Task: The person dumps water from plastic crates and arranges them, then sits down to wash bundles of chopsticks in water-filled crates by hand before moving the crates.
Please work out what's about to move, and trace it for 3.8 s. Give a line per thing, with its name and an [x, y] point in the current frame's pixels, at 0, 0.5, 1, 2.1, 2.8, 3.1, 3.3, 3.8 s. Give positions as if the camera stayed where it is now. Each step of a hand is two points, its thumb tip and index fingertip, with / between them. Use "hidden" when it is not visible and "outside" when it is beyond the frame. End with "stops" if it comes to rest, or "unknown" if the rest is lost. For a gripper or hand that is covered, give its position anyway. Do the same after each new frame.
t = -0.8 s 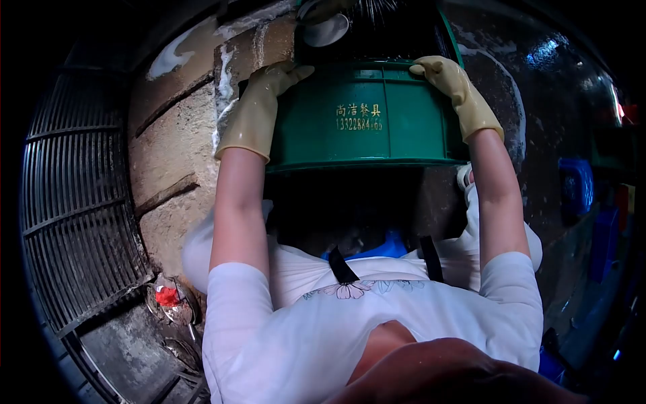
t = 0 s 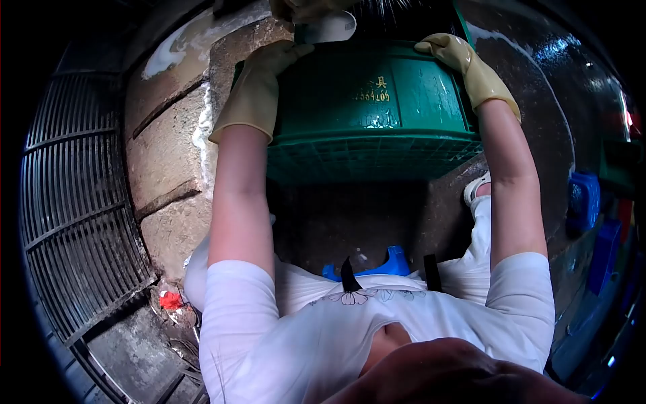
green plastic crate with gold lettering: [368, 106] [362, 123] [361, 169] [382, 182] [387, 203] [390, 209] [388, 219] [551, 144]
left hand: [312, 49]/[295, 50] [304, 71]/[291, 74] [295, 124]/[293, 136] [255, 132]/[239, 122] [301, 147]/[280, 134] [297, 148]/[280, 133] [276, 151]/[270, 133] [253, 129]/[259, 118]
right hand: [424, 45]/[421, 41] [431, 68]/[427, 63] [437, 111]/[444, 105] [406, 130]/[412, 129] [402, 147]/[415, 137] [369, 186]/[384, 140] [380, 198]/[394, 148] [590, 136]/[595, 112]

